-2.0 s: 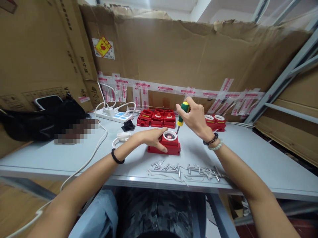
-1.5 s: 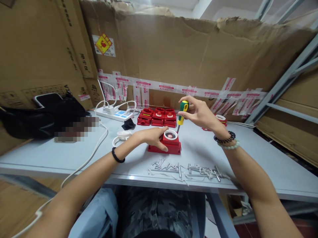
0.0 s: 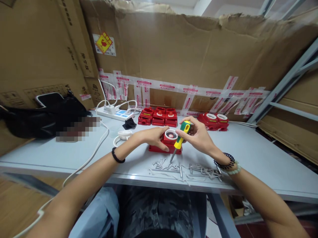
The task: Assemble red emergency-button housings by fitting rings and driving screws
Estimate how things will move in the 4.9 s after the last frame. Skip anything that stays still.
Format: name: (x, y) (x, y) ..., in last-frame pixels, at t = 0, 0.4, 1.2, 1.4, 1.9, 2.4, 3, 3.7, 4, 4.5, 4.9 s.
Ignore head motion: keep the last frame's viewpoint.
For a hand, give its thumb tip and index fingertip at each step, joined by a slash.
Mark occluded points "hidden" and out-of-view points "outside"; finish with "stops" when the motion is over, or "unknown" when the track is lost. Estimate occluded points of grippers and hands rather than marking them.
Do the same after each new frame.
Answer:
green and yellow screwdriver: (180, 139) (191, 130) (199, 122) (199, 123) (197, 126) (196, 127) (184, 126) (187, 123) (187, 123) (187, 122) (189, 125)
small silver screw: (169, 165) (174, 156) (181, 142) (180, 142) (180, 145) (180, 145) hidden hidden hidden hidden hidden
right hand: (176, 133)/(180, 125) (189, 120)/(195, 114) (199, 112)/(205, 109) (199, 113)/(205, 110) (196, 116)/(202, 113) (196, 116)/(202, 114) (181, 118)/(176, 113) (183, 110)/(184, 108) (181, 111)/(185, 111) (181, 111)/(185, 110) (185, 112)/(189, 113)

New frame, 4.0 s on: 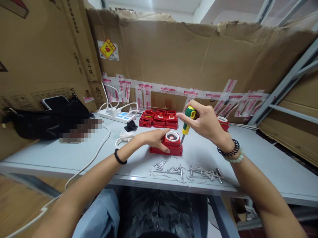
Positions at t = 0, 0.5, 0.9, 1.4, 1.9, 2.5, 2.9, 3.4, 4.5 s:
right hand: (181, 114)/(185, 114) (181, 114)/(184, 113) (185, 114)/(189, 115) (184, 119)/(178, 112) (185, 117)/(184, 110) (186, 117)/(183, 107) (187, 118)/(181, 108) (184, 118)/(185, 110) (186, 118)/(182, 110)

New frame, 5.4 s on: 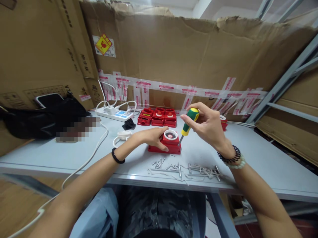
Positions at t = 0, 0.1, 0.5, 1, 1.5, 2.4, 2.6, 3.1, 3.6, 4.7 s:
green and yellow screwdriver: (186, 128) (188, 128) (185, 128) (186, 128) (186, 128) (186, 126) (184, 127) (194, 114) (179, 131) (191, 121)
red housing with white ring: (166, 143) (166, 143) (166, 144) (166, 144) (166, 144) (166, 144) (166, 144) (162, 137) (160, 136) (167, 142)
small silver screw: hidden hidden hidden hidden hidden hidden hidden (174, 156) (174, 156) (176, 140)
left hand: (167, 151)/(169, 135) (168, 151)/(169, 136) (167, 151)/(169, 136) (169, 151)/(169, 135) (168, 151)/(169, 135) (168, 151)/(169, 135) (168, 151)/(171, 134) (170, 138)/(166, 122) (165, 126)/(159, 122) (170, 132)/(168, 127)
right hand: (182, 118)/(186, 113) (185, 113)/(190, 116) (186, 119)/(180, 111) (191, 119)/(181, 105) (181, 117)/(193, 115) (181, 118)/(192, 112) (180, 117)/(190, 115) (193, 108)/(206, 102) (175, 124)/(183, 117) (191, 111)/(201, 105)

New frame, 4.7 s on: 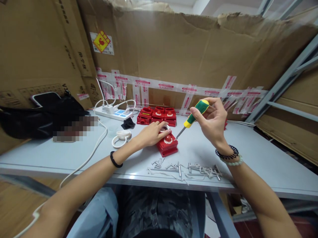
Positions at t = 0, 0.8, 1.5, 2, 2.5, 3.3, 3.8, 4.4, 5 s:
green and yellow screwdriver: (191, 120) (197, 117) (196, 118) (197, 119) (196, 119) (193, 120) (190, 121) (188, 122) (182, 123)
red housing with white ring: (166, 141) (168, 141) (165, 138) (162, 137) (161, 137) (162, 139) (165, 141) stops
left hand: (170, 131)/(168, 126) (169, 150)/(173, 131) (168, 148)/(171, 136) (163, 146)/(169, 137) (164, 146)/(168, 137) (163, 143)/(165, 121) (166, 145)/(166, 124) stops
right hand: (191, 110)/(202, 104) (196, 106)/(209, 101) (195, 108)/(208, 102) (195, 108)/(207, 102) (194, 108)/(207, 103) (193, 109)/(205, 104) (188, 113)/(199, 105) (185, 114)/(197, 107) (184, 115)/(184, 99)

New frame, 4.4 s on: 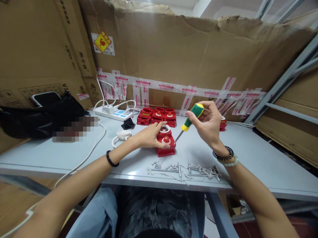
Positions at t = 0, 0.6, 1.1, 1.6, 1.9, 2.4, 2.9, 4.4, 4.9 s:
green and yellow screwdriver: (188, 123) (183, 123) (181, 123) (179, 125) (180, 123) (182, 125) stops
right hand: (186, 115)/(197, 108) (185, 115)/(184, 100) (182, 114)/(181, 100) (182, 116)/(178, 101) (181, 119)/(180, 99) (185, 115)/(182, 102) (182, 118)/(183, 106) (184, 118)/(183, 105) (181, 119)/(183, 111)

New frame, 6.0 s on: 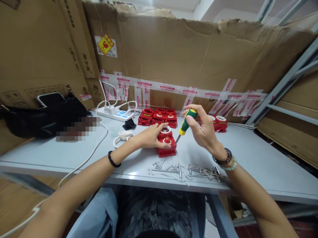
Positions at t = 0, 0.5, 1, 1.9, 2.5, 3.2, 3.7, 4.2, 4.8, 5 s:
green and yellow screwdriver: (184, 127) (185, 128) (191, 123) (184, 121) (187, 114) (176, 139) (185, 135) (199, 123) stops
small silver screw: hidden hidden hidden hidden hidden (164, 160) (168, 157) (180, 141) (180, 144) (180, 144)
left hand: (169, 147)/(169, 125) (171, 147)/(168, 124) (170, 145)/(171, 128) (169, 149)/(171, 132) (169, 149)/(169, 132) (168, 149)/(169, 133) (168, 150)/(170, 132) (169, 150)/(169, 133) (168, 153)/(167, 134) (167, 153)/(168, 134)
right hand: (187, 116)/(185, 109) (182, 117)/(189, 113) (189, 111)/(195, 110) (179, 110)/(182, 112) (191, 96)/(194, 101) (173, 128)/(177, 128) (186, 117)/(189, 121) (204, 106)/(207, 111) stops

